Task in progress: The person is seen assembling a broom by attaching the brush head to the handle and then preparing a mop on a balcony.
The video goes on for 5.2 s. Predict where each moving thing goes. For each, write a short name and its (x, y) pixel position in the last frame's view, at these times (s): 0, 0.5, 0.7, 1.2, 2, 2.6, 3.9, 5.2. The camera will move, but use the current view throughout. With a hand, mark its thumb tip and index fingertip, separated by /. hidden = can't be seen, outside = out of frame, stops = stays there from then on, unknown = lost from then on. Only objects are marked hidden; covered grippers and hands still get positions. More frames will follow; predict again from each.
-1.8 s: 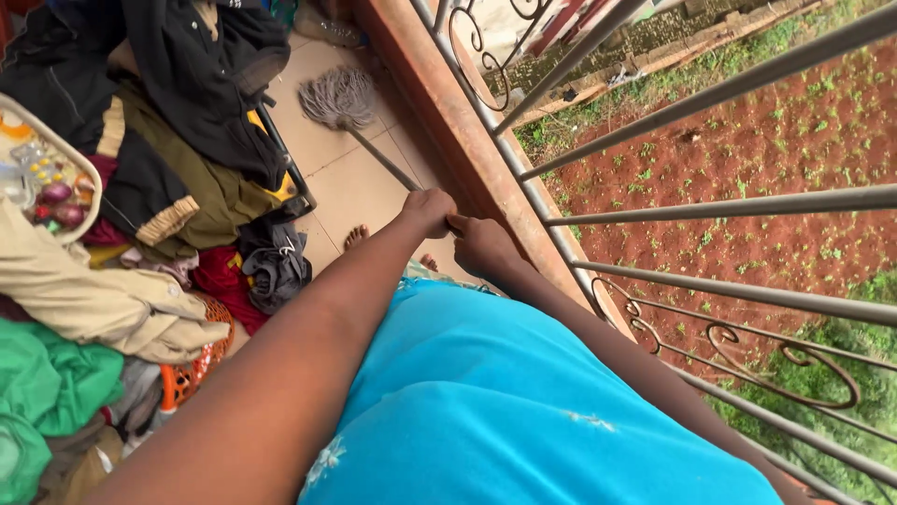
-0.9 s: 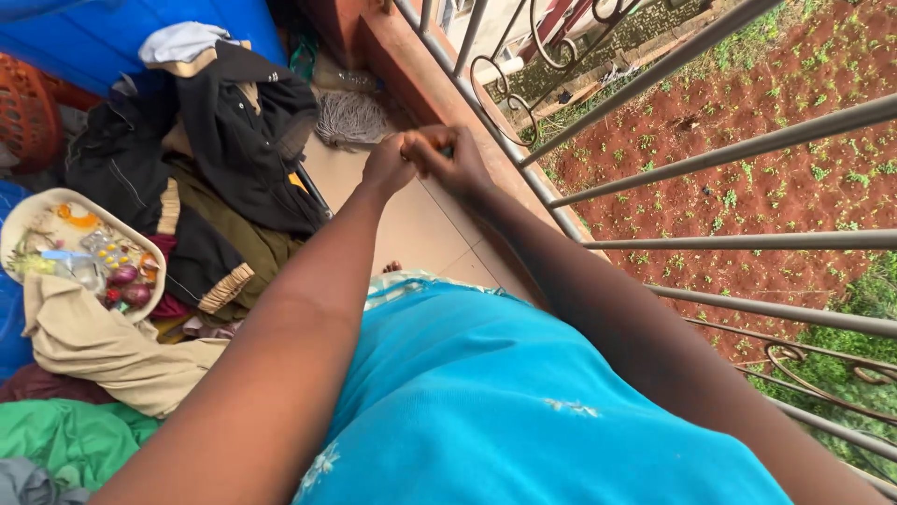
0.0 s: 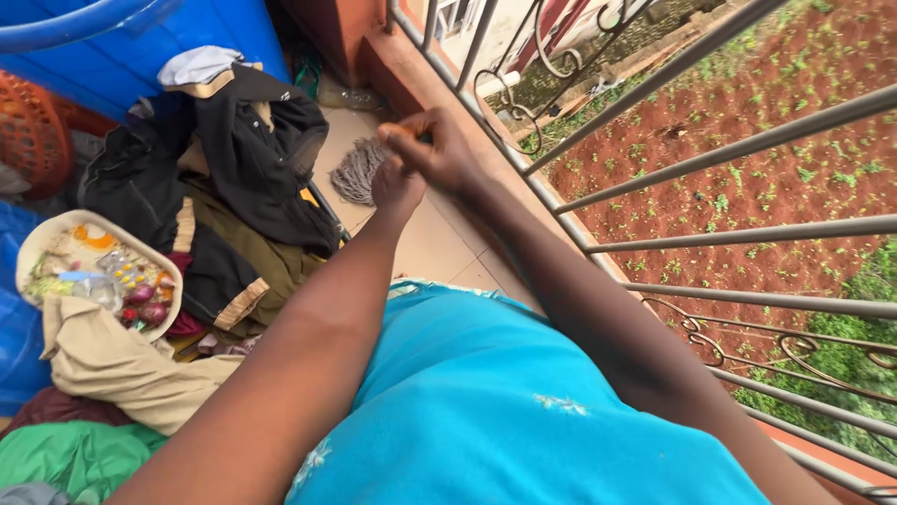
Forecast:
grey string mop with long handle: (360, 171) (363, 148) (368, 166) (370, 194) (403, 146) (427, 176) (433, 181) (439, 199)
left hand: (417, 154)/(407, 164) (434, 164)/(419, 156) (437, 166)/(422, 172) (447, 171)/(431, 181) (459, 161)/(444, 169) (481, 207)/(465, 204) (494, 210)/(482, 204) (517, 220)/(513, 221)
right hand: (382, 134)/(405, 164) (384, 147)/(412, 176) (396, 111)/(421, 155) (425, 139)/(457, 155) (408, 210)/(445, 224) (448, 229)/(487, 239) (461, 232)/(499, 245) (537, 218)/(567, 239)

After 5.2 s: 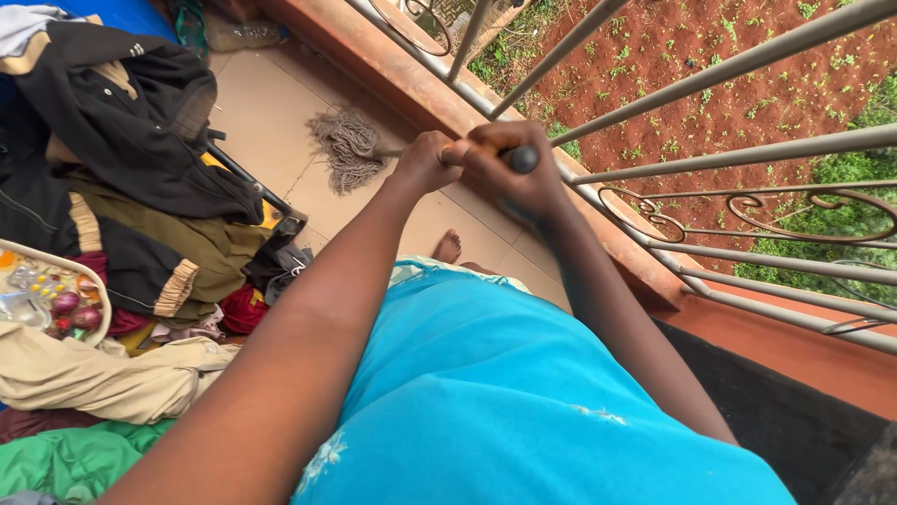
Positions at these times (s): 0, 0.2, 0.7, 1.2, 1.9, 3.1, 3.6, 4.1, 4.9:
grey string mop with long handle: (360, 150) (341, 161) (286, 182) (356, 157) (275, 208) (304, 203) (294, 205) (340, 195) (283, 228)
left hand: (457, 162)/(453, 164) (445, 162)/(435, 169) (400, 175)/(393, 184) (460, 156)/(452, 158) (388, 182)/(380, 194) (414, 182)/(406, 187) (418, 167)/(411, 178) (451, 163)/(445, 171) (404, 186)/(396, 195)
right hand: (456, 154)/(493, 173) (458, 140)/(491, 166) (402, 159)/(446, 177) (443, 141)/(472, 152) (394, 169)/(432, 186) (410, 163)/(442, 187) (418, 158)/(450, 186) (444, 142)/(486, 171) (411, 177)/(448, 198)

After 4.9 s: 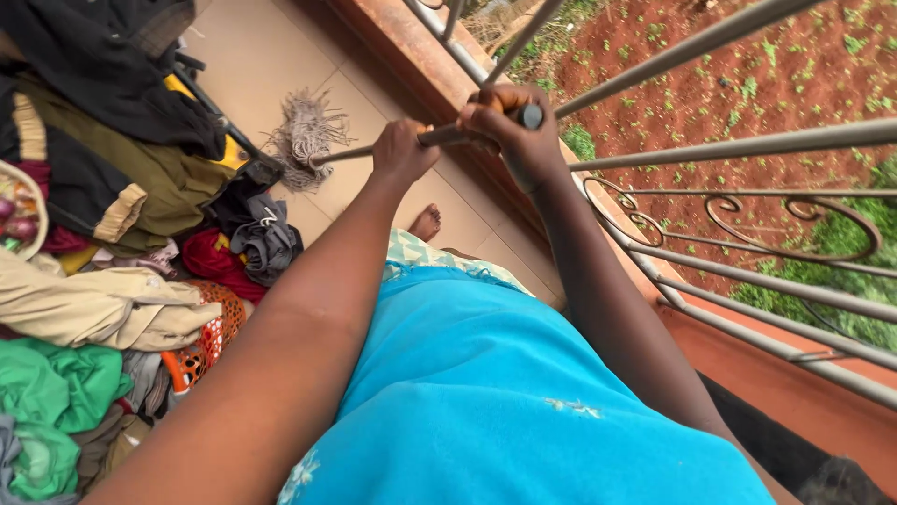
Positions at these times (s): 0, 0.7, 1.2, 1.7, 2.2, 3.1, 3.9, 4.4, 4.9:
grey string mop with long handle: (313, 154) (385, 147) (289, 191) (318, 200) (335, 206) (407, 185) (360, 213) (397, 213) (379, 231)
left hand: (435, 137)/(425, 145) (493, 148)/(483, 155) (405, 186)/(400, 191) (436, 191)/(430, 193) (428, 211)/(423, 213) (482, 217)/(473, 210) (438, 229)/(426, 231) (494, 221)/(485, 214) (494, 239)/(480, 234)
right hand: (469, 112)/(503, 140) (516, 123)/(554, 155) (422, 172)/(462, 190) (423, 208)/(458, 231) (431, 224)/(463, 258) (468, 250)/(496, 269) (469, 227)/(493, 259) (494, 263)/(541, 294) (552, 238)/(574, 277)

